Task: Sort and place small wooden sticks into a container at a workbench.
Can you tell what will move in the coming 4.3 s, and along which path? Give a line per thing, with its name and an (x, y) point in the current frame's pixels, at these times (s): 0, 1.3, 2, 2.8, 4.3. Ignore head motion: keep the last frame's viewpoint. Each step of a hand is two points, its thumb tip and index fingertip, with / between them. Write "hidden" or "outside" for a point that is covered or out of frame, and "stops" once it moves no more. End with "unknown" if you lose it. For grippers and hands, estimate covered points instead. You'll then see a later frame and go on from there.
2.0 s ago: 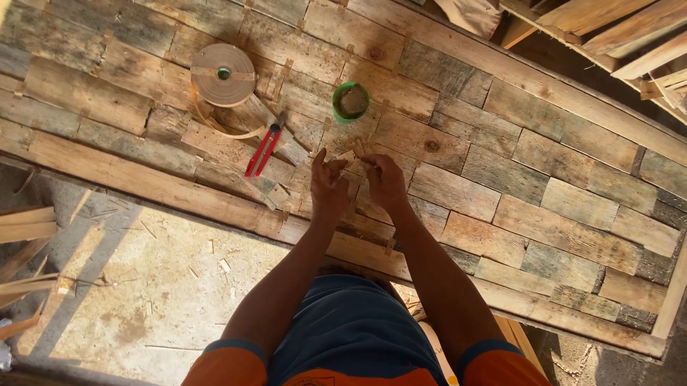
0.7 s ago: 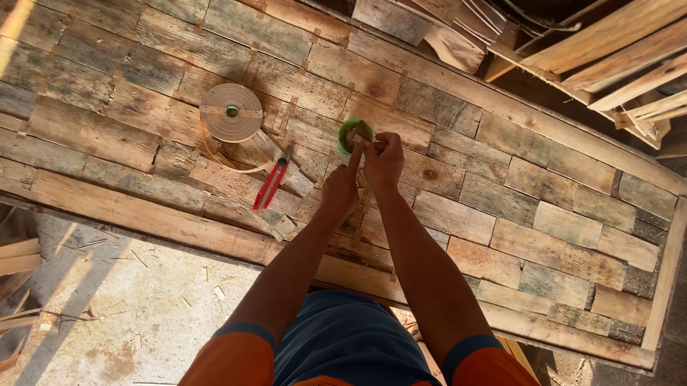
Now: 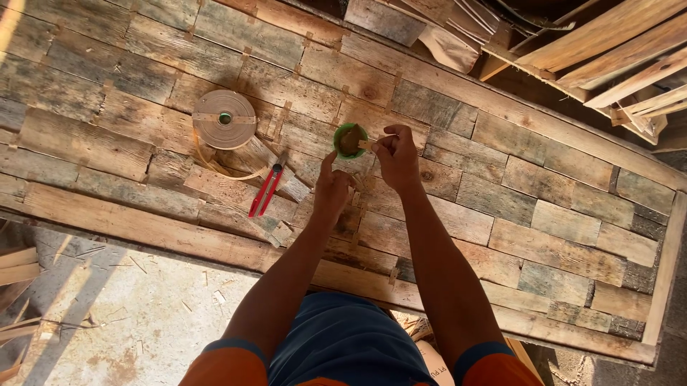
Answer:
small brown tape strip: (366, 145) (370, 148) (360, 144) (360, 154) (434, 160)
left hand: (345, 172)/(335, 151) (347, 145)/(314, 149) (354, 147)/(331, 130) (356, 158)/(335, 145) (416, 194)/(427, 165)
right hand: (377, 143)/(388, 130) (378, 146)/(392, 132) (378, 134)/(386, 122) (381, 144)/(380, 147) (433, 149)/(436, 151)

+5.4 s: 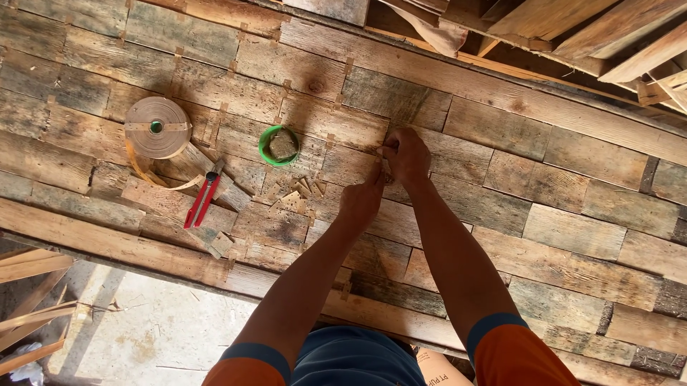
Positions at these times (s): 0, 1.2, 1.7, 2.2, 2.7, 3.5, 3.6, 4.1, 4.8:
small brown tape strip: (383, 163) hidden (316, 214) (311, 205) (292, 178) (288, 174) (289, 172) (288, 165) (302, 169)
left hand: (368, 196)/(379, 167) (310, 189)/(342, 184) (275, 193)/(321, 179) (292, 195)/(305, 181) (279, 179)/(284, 174) (281, 169)/(277, 158) (282, 168)/(280, 158) (278, 164)/(256, 149) (291, 153)/(264, 145)
right hand: (378, 151)/(389, 146) (380, 168)/(387, 152) (331, 222)/(330, 215) (315, 208)/(315, 204) (300, 182)/(297, 180) (289, 174)/(294, 176) (290, 173)/(295, 173) (293, 166)/(313, 162) (307, 177)/(324, 168)

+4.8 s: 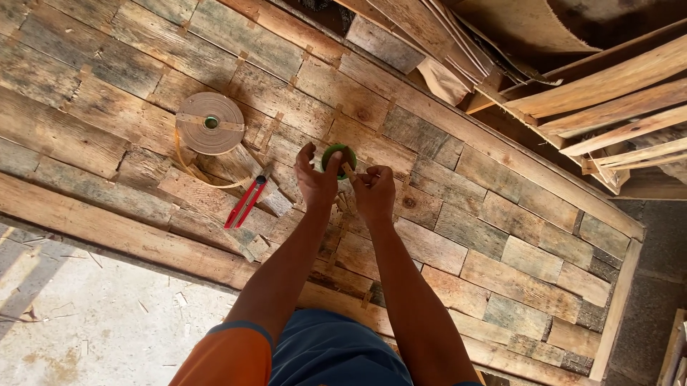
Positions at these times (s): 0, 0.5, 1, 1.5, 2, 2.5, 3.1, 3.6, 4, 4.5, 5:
small brown tape strip: (349, 170) (351, 167) (344, 162) (351, 176) (419, 172) (419, 147) (419, 143) (420, 142) (417, 143) (420, 141) (419, 151)
left hand: (340, 155)/(309, 145) (340, 163)/(326, 141) (334, 157)/(323, 140) (346, 177)/(328, 164) (361, 231)/(352, 222) (375, 245)/(374, 231) (413, 189)/(417, 159) (415, 186)/(419, 154) (415, 186)/(417, 154) (417, 189)/(418, 155) (398, 171)/(417, 144)
right hand: (354, 178)/(369, 172) (356, 170)/(368, 159) (344, 161)/(356, 160) (361, 175)/(359, 175) (422, 167)/(422, 167) (419, 141)/(420, 146) (419, 138)/(422, 139) (418, 139)/(422, 139) (415, 138)/(426, 136) (418, 133)/(430, 138) (416, 149)/(432, 133)

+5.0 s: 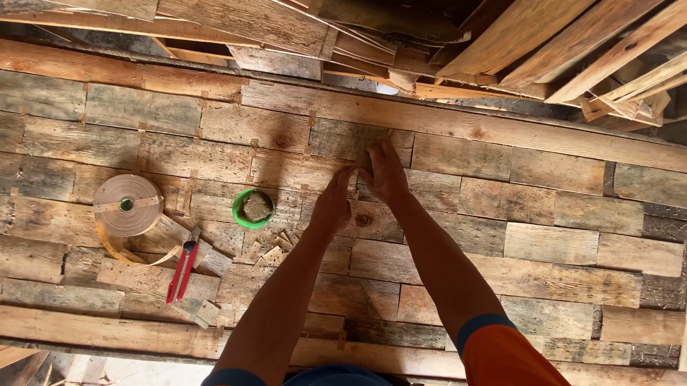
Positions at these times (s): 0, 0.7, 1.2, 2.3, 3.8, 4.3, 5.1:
small brown tape strip: (355, 173) (354, 188) (348, 195) (352, 198) hidden hidden hidden
small brown tape strip: hidden hidden hidden hidden (287, 267) (286, 272) (318, 340)
left hand: (340, 201)/(351, 167) (351, 217)/(339, 188) (352, 219)/(339, 190) (337, 222)/(340, 189) outside outside (270, 239)/(233, 211)
right hand: (356, 169)/(367, 147) (354, 187)/(368, 184) (353, 185)/(366, 183) (360, 207)/(367, 188) (298, 277)/(281, 265) (284, 274)/(284, 266) (320, 343)/(321, 335)

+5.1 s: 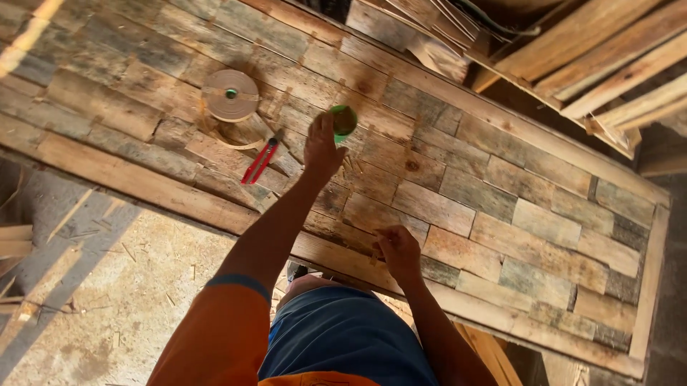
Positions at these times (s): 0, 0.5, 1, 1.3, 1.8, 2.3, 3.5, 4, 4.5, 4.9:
green cup with sponge: (341, 121) (342, 113) (375, 131) (400, 154) (396, 157) (393, 159) (402, 161) stops
small brown tape strip: (377, 235) (408, 295) (409, 281) (410, 264) (412, 188) (397, 161) (401, 163) (400, 161) (400, 166) (394, 211)
left hand: (348, 147)/(331, 111) (346, 131)/(331, 77) (377, 140)/(367, 92) (400, 170)/(399, 118) (399, 171)/(389, 128) (399, 158)/(371, 139) (396, 161)/(384, 137) (398, 159)/(389, 141) (395, 168)/(382, 151) (393, 213)/(382, 199)
right hand: (379, 236)/(379, 232) (410, 300)/(412, 296) (413, 287)/(414, 283) (413, 271)/(416, 267) (414, 192)/(414, 191) (399, 163)/(411, 165) (410, 168)/(422, 161) (409, 161)/(419, 160) (425, 172)/(421, 176) (404, 213)/(402, 214)

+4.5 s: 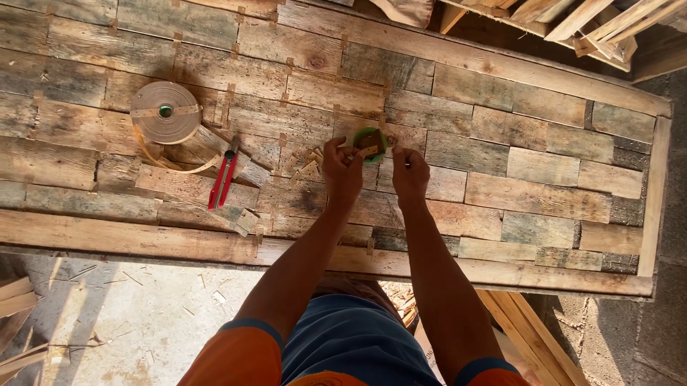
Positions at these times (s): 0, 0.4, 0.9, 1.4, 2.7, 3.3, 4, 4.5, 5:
small brown tape strip: (368, 151) (372, 199) (384, 188) (384, 190) (382, 185) (383, 188) hidden hidden hidden
small brown tape strip: hidden hidden hidden hidden hidden hidden (334, 157) (347, 180) (371, 189)
left hand: (363, 154)/(345, 138) (371, 202)/(357, 188) (377, 231)/(381, 216) (387, 230)/(386, 201) (395, 230)/(383, 199) (386, 226)/(380, 204) (324, 276)/(315, 258) (319, 264)/(308, 246) (359, 178)/(362, 183)
right hand: (398, 150)/(394, 154) (383, 198)/(382, 199) (388, 186)/(389, 186) (385, 183)/(387, 180) (379, 178)/(391, 177) (381, 191)/(392, 175) (351, 179)/(338, 157) (351, 180)/(351, 175) (376, 189)/(377, 186)

